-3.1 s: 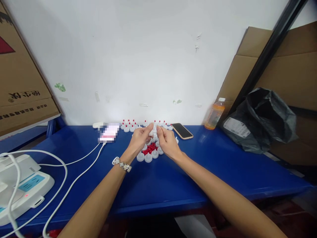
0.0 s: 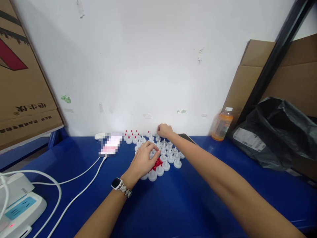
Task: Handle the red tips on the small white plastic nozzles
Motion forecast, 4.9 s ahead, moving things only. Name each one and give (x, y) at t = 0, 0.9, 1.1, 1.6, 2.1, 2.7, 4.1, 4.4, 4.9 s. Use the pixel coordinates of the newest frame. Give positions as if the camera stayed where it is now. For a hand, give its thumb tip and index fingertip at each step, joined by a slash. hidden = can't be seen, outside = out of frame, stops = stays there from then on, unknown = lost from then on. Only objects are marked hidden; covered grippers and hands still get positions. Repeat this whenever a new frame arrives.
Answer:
white plastic nozzle: (158, 137) (162, 143) (163, 145) (163, 146) (154, 143) (161, 146) hidden hidden hidden
white plastic nozzle: hidden hidden hidden hidden hidden hidden (175, 136) (160, 142) (163, 146)
left hand: (160, 151)/(158, 153) (165, 149)/(163, 139) (165, 150)/(164, 139) (164, 152)/(166, 141) (150, 135)/(152, 147) (163, 150)/(160, 144) (171, 144)/(169, 146) (164, 148)/(162, 137) (167, 152)/(167, 141)
right hand: (158, 132)/(159, 132) (165, 139)/(168, 149) (166, 138)/(169, 150) (166, 137)/(171, 151) (173, 136)/(174, 150) (166, 142)/(165, 143) (176, 134)/(175, 134) (164, 137)/(166, 142) (167, 140)/(170, 152)

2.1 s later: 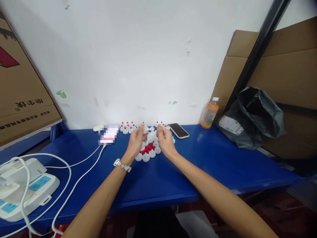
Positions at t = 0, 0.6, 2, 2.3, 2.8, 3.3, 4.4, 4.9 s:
white plastic nozzle: (145, 130) (152, 133) hidden hidden hidden hidden hidden hidden
white plastic nozzle: hidden hidden (166, 125) (151, 130) (153, 133) (142, 126) (157, 126) hidden
left hand: (141, 124)/(144, 134) (153, 136)/(151, 132) (160, 132)/(159, 133) (154, 135)/(152, 126) (156, 137)/(156, 128) (144, 126)/(146, 130) (152, 138)/(151, 138) (155, 138)/(154, 139)
right hand: (161, 124)/(162, 135) (156, 130)/(156, 131) (167, 123)/(166, 124) (154, 125)/(156, 130) (156, 127)/(159, 138) (164, 123)/(164, 135) (158, 124)/(157, 125) (162, 122)/(162, 121)

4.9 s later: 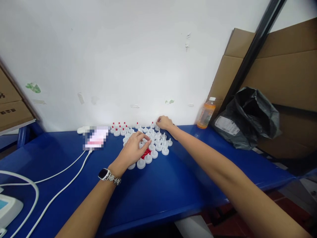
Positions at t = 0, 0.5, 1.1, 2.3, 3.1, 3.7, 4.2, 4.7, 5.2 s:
white plastic nozzle: (157, 128) (156, 127) (149, 134) (140, 134) (157, 128) hidden hidden hidden hidden
white plastic nozzle: hidden hidden hidden hidden hidden (155, 124) (150, 132) (149, 135) (140, 134)
small red tip: (157, 124) (156, 123) (152, 131) hidden hidden hidden hidden hidden hidden
left hand: (151, 141)/(150, 142) (152, 141)/(151, 142) (151, 139)/(150, 131) (143, 138)/(142, 132) (155, 137)/(153, 138) (152, 137)/(151, 138) (150, 137)/(147, 125) (153, 141)/(152, 131) (142, 137)/(142, 131)
right hand: (158, 123)/(158, 122) (157, 125)/(158, 125) (152, 131)/(155, 140) (149, 137)/(151, 143) (159, 127)/(158, 127) (156, 122)/(156, 122) (153, 126)/(155, 138) (152, 129)/(155, 140) (150, 137)/(151, 143)

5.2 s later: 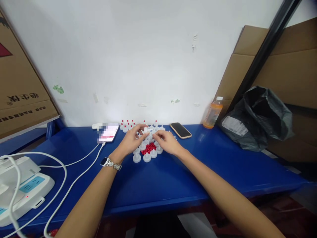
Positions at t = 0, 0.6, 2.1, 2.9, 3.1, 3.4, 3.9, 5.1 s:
white plastic nozzle: (147, 130) (161, 120) hidden hidden hidden hidden hidden hidden
white plastic nozzle: (156, 125) hidden (154, 130) (152, 129) (152, 127) (143, 125) (150, 130) (148, 123)
small red tip: (156, 121) hidden (158, 128) hidden hidden hidden hidden hidden
left hand: (148, 133)/(148, 127) (153, 134)/(150, 129) (155, 135)/(155, 127) (154, 130)/(155, 128) (149, 126)/(151, 125) (143, 126)/(144, 124) (154, 133)/(151, 129) (135, 127)/(138, 130)
right hand: (155, 133)/(156, 139) (164, 119)/(163, 120) (156, 125)/(158, 136) (155, 124)/(159, 136) (158, 123)/(161, 135) (154, 130)/(160, 139) (153, 128)/(155, 129) (148, 120)/(149, 121)

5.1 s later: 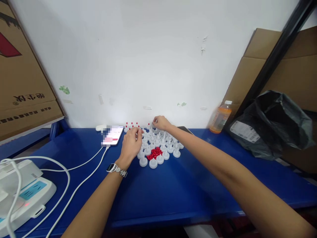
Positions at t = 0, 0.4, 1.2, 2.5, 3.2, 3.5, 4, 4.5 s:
white plastic nozzle: (149, 128) (148, 125) (165, 135) (147, 126) hidden hidden hidden hidden
white plastic nozzle: (137, 126) (137, 126) (137, 126) (137, 126) (137, 129) (142, 126) (157, 133) (158, 135)
small red tip: (137, 123) (137, 123) (137, 123) (137, 123) (136, 124) (144, 123) hidden hidden
left hand: (142, 131)/(144, 134) (143, 134)/(144, 134) (162, 140)/(163, 130) (142, 139)/(141, 141) (137, 139)/(138, 141) (141, 136)/(139, 136) (157, 139)/(155, 130) (160, 138)/(158, 135)
right hand: (154, 123)/(154, 123) (150, 122)/(150, 122) (162, 128)/(165, 140) (149, 123)/(147, 123) (138, 127)/(138, 127) (145, 124)/(144, 124) (160, 129)/(163, 138) (161, 129)/(164, 141)

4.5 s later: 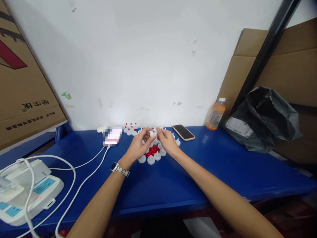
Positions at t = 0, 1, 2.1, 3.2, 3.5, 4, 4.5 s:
white plastic nozzle: (153, 134) (138, 130) (152, 128) hidden hidden hidden hidden
white plastic nozzle: (134, 133) (134, 133) (134, 133) (147, 133) (150, 137) (143, 134) (149, 140)
left hand: (155, 136)/(154, 133) (141, 131)/(141, 128) (146, 138)/(144, 139) (149, 138)/(148, 131) (153, 141)/(152, 134) (144, 136)/(144, 133) (152, 143)/(151, 137)
right hand: (157, 127)/(160, 139) (158, 135)/(164, 142) (154, 125)/(153, 126) (149, 131)/(154, 139) (152, 130)/(158, 141) (157, 134)/(163, 142) (160, 144)/(159, 145)

